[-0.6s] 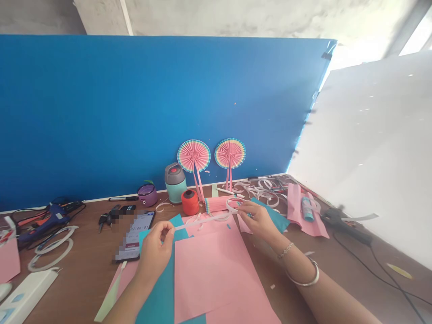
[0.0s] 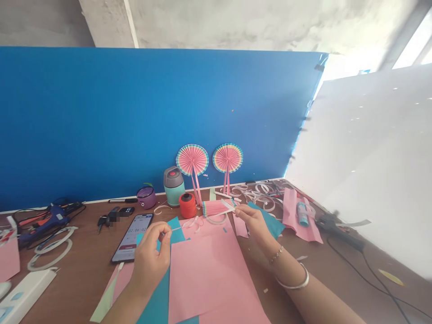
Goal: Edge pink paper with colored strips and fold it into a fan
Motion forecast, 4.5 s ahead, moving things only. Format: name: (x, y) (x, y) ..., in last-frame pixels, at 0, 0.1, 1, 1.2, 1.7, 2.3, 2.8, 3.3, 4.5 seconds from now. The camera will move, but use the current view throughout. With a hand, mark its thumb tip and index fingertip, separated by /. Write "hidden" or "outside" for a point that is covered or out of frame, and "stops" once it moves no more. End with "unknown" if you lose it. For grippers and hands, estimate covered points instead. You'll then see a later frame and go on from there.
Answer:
white double-sided tape strip: (201, 219) (201, 220) (202, 233) (202, 236) (197, 235) (194, 225) stops
left hand: (163, 232)/(166, 236) (153, 229)/(155, 230) (166, 228)/(167, 232) (171, 236)/(171, 241) (169, 249)/(172, 251) stops
right hand: (239, 208)/(235, 213) (246, 204)/(242, 206) (234, 232)/(234, 232) (232, 230)/(231, 227) (230, 232)/(228, 230) (230, 231)/(229, 229) (229, 231)/(228, 229) (230, 231)/(228, 229) (234, 233)/(228, 230)

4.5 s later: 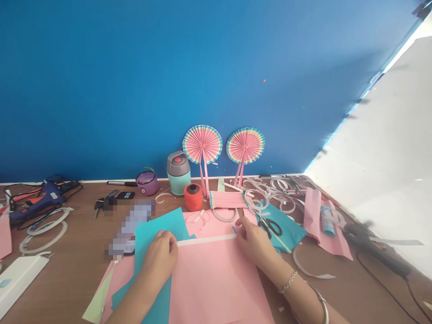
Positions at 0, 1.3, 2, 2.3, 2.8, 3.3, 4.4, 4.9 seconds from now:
pink paper sheet: (211, 281) (211, 281) (212, 283) (216, 269) (245, 227) (259, 269) (230, 284) (231, 284)
teal paper sheet: (154, 230) (154, 230) (154, 230) (154, 230) (143, 256) (142, 257) (159, 262) (161, 281)
left hand: (169, 244)/(175, 249) (170, 244)/(178, 240) (205, 274)/(201, 236) (193, 250)/(192, 224) (190, 250)/(199, 238) (197, 270)/(199, 272) (191, 247)/(191, 237) (166, 225)/(171, 220)
right hand: (245, 234)/(237, 229) (227, 256)/(214, 237) (216, 293)/(206, 245) (233, 257)/(223, 236) (251, 215)/(250, 215) (237, 231)/(232, 226) (233, 242)/(224, 244) (233, 243)/(224, 244)

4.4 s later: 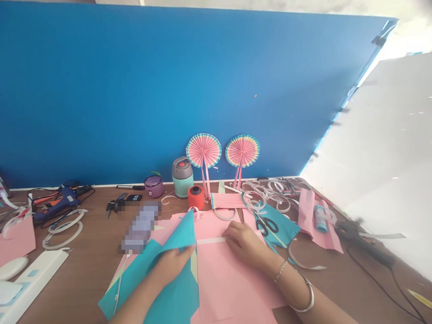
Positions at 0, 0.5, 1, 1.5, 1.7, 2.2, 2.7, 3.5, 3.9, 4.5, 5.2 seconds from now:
pink paper sheet: (231, 275) (232, 275) (232, 275) (232, 275) (232, 275) (230, 276) (227, 273) (219, 254) (219, 256) (224, 266) (225, 270)
white double-sided tape strip: (213, 240) (213, 240) (213, 240) (213, 240) (213, 240) (213, 240) (213, 240) (213, 240) (213, 240) (213, 240) (227, 224)
teal paper sheet: (169, 249) (171, 266) (169, 271) (172, 271) (172, 272) (149, 281) stops
left hand: (195, 241)/(195, 234) (173, 223)/(176, 219) (185, 243)/(188, 230) (176, 240)/(170, 228) (169, 239)/(163, 230) (198, 249)/(204, 235) (192, 239)/(191, 248) (189, 230)/(188, 240) (188, 232)/(187, 239) (194, 236)/(193, 245) (194, 242)/(195, 249)
right hand: (233, 239)/(225, 241) (233, 239)/(225, 241) (233, 239)/(225, 241) (233, 239)/(224, 241) (232, 239)/(224, 241) (234, 238)/(223, 241) (231, 234)/(225, 232) (243, 216)/(249, 227) (252, 206)/(250, 208) (200, 235)/(196, 240) (199, 239)/(198, 247)

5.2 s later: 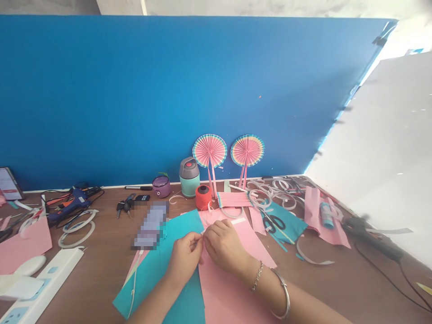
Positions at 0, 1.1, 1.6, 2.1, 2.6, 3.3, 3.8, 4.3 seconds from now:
pink paper sheet: (236, 265) (237, 265) (226, 252) (221, 264) (238, 281) (237, 280) (238, 284) (238, 284)
white double-sided tape strip: (236, 221) (238, 222) (223, 211) (286, 185) hidden hidden hidden hidden
thin teal paper strip: hidden hidden hidden hidden (281, 243) (282, 250) (224, 249) (227, 247)
left hand: (204, 239)/(205, 246) (205, 239)/(206, 246) (194, 229)/(193, 236) (191, 233)/(187, 241) (207, 249)/(193, 254) (201, 249)/(194, 255) (207, 240)/(211, 230) (225, 258)/(222, 264)
right hand: (209, 236)/(208, 244) (209, 239)/(208, 244) (232, 205)/(230, 209) (301, 182)/(301, 181) (280, 228)/(282, 230) (281, 242)/(279, 242) (239, 256)/(236, 250) (240, 247)/(235, 245)

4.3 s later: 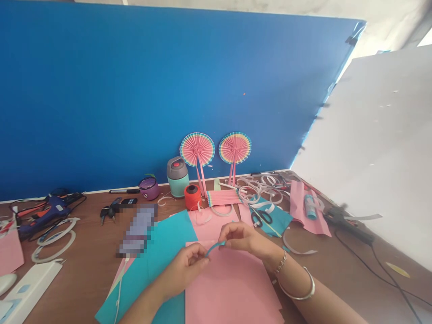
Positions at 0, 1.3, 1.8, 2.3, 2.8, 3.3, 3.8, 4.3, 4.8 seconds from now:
thin teal paper strip: (215, 246) (207, 242) (207, 240) (215, 224) (234, 210) (212, 245) (212, 238) (209, 242) (209, 243)
left hand: (212, 257)/(210, 263) (190, 244)/(185, 249) (192, 252)/(190, 243) (192, 253)/(198, 255) (191, 253)/(199, 253) (201, 249)/(205, 255) (191, 240)/(190, 248) (187, 243)/(187, 248) (187, 243)/(188, 250)
right hand: (227, 245)/(223, 244) (231, 241)/(230, 242) (228, 237)/(231, 239) (227, 226)/(232, 229) (243, 214)/(242, 217) (225, 238)/(225, 242) (236, 238)/(235, 242) (237, 242)/(236, 243) (237, 244)/(237, 245)

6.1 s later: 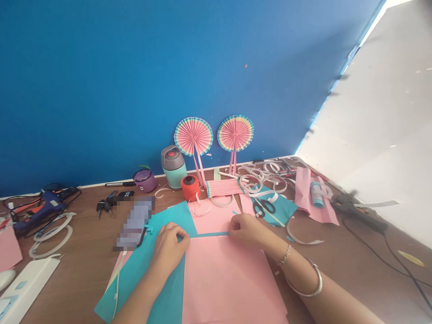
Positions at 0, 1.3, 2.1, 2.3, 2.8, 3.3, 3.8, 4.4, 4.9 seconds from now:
left hand: (183, 236)/(185, 242) (200, 251)/(213, 240) (194, 258)/(208, 237) (196, 257)/(208, 236) (198, 258)/(208, 236) (197, 258)/(208, 237) (197, 258)/(209, 237) (186, 256)/(197, 235) (182, 250)/(191, 237)
right hand: (237, 235)/(235, 237) (236, 234)/(234, 236) (236, 234)/(235, 235) (236, 234)/(234, 236) (238, 236)/(234, 237) (238, 236)/(234, 237) (240, 231)/(242, 231) (239, 219)/(241, 224) (230, 229)/(230, 229)

